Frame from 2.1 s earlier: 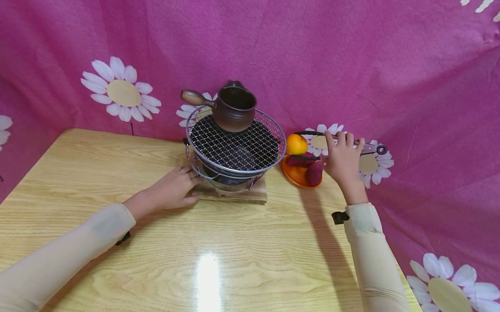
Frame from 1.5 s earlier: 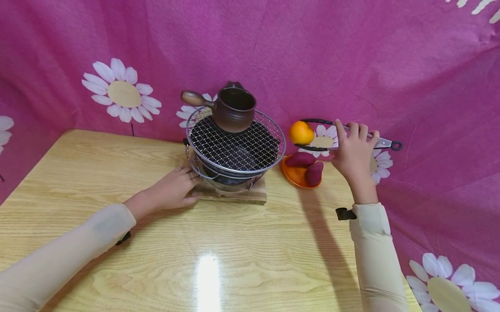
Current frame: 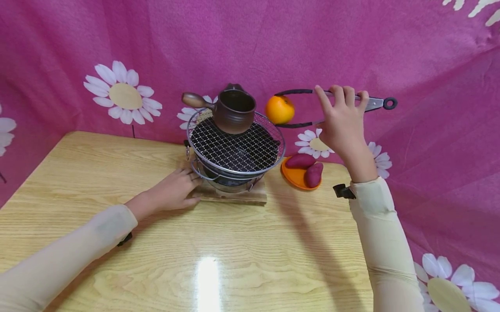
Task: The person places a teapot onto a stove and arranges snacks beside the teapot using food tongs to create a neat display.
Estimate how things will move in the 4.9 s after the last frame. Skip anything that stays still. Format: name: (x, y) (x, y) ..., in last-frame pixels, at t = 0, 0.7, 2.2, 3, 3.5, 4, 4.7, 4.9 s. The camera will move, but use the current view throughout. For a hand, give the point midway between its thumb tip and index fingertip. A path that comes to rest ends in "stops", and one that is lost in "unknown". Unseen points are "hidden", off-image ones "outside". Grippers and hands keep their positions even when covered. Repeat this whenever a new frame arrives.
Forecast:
black and steel food tongs: (328, 107) (319, 108) (308, 111) (309, 111) (309, 112) (312, 113) (329, 112) (335, 113)
orange fruit: (280, 110) (272, 117) (266, 123) stops
right hand: (321, 110) (310, 112) (299, 116) (299, 116) (299, 117) (302, 116) (317, 116) (324, 116)

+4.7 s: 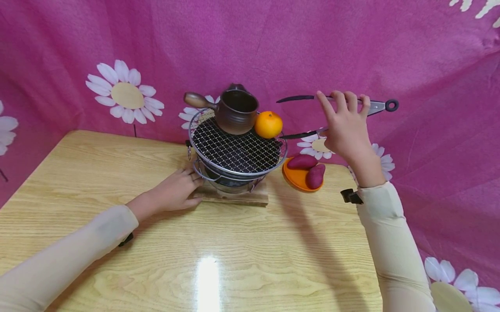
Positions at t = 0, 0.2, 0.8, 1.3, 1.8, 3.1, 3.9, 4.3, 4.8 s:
black and steel food tongs: (332, 114) (339, 114) (350, 121) (345, 134) (342, 145) (334, 153) (330, 154) stops
right hand: (320, 117) (327, 117) (338, 124) (335, 136) (336, 146) (326, 152) (323, 152) stops

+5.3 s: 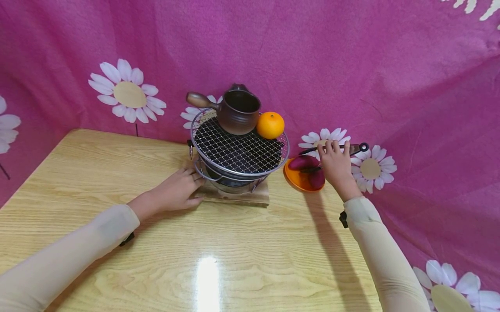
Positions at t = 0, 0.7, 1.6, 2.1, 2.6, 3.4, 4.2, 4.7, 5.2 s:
black and steel food tongs: (330, 156) (330, 157) (331, 156) (330, 154) (332, 151) (344, 144) (352, 129) (337, 122) (311, 127)
long purple sweet potato: (303, 163) (303, 163) (301, 161) (298, 159) (300, 153) (303, 137) (304, 110) (284, 102) (254, 117)
right hand: (323, 152) (322, 152) (321, 155) (320, 155) (325, 150) (333, 141) (341, 122) (326, 117) (302, 123)

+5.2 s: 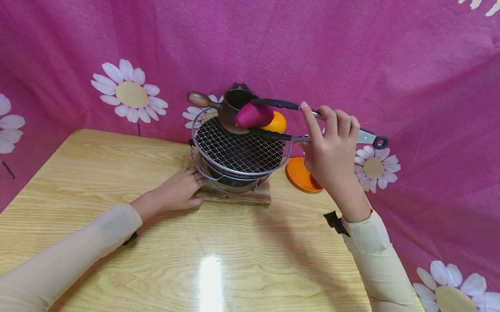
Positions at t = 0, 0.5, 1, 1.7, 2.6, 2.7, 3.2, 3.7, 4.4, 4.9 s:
black and steel food tongs: (312, 126) (299, 133) (287, 141) (276, 141) (267, 139) (266, 139) (262, 139) stops
long purple sweet potato: (255, 116) (242, 126) (234, 137) (228, 137) (221, 135) stops
right hand: (303, 122) (287, 129) (275, 137) (266, 137) (259, 136) stops

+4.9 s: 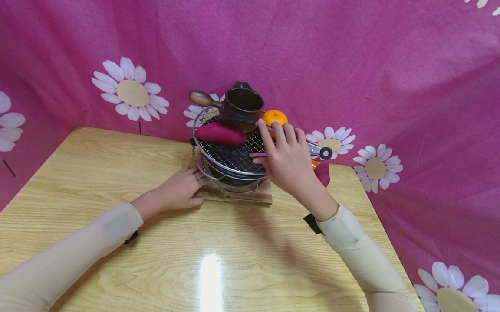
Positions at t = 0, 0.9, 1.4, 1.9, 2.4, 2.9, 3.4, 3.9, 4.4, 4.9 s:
black and steel food tongs: (264, 141) (286, 124) (328, 106) (367, 115) (365, 145) (374, 157) (364, 161) (355, 162) (351, 164) (348, 164)
right hand: (260, 139) (276, 122) (319, 104) (356, 111) (354, 143) (360, 157) (355, 160) (343, 163) (340, 164) (337, 164)

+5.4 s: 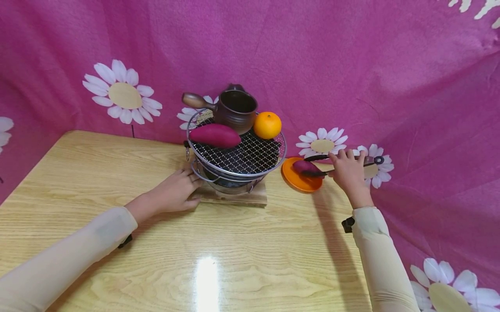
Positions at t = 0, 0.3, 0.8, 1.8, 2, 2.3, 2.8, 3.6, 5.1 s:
black and steel food tongs: (340, 164) (339, 164) (338, 163) (342, 152) (349, 146) (352, 136) (354, 121) (327, 130) (307, 134)
short purple sweet potato: (306, 169) (305, 169) (304, 166) (303, 151) (304, 141) (305, 127) (299, 110) (265, 132) (258, 150)
right hand: (329, 165) (329, 164) (329, 163) (337, 151) (340, 144) (341, 133) (340, 118) (314, 131) (296, 138)

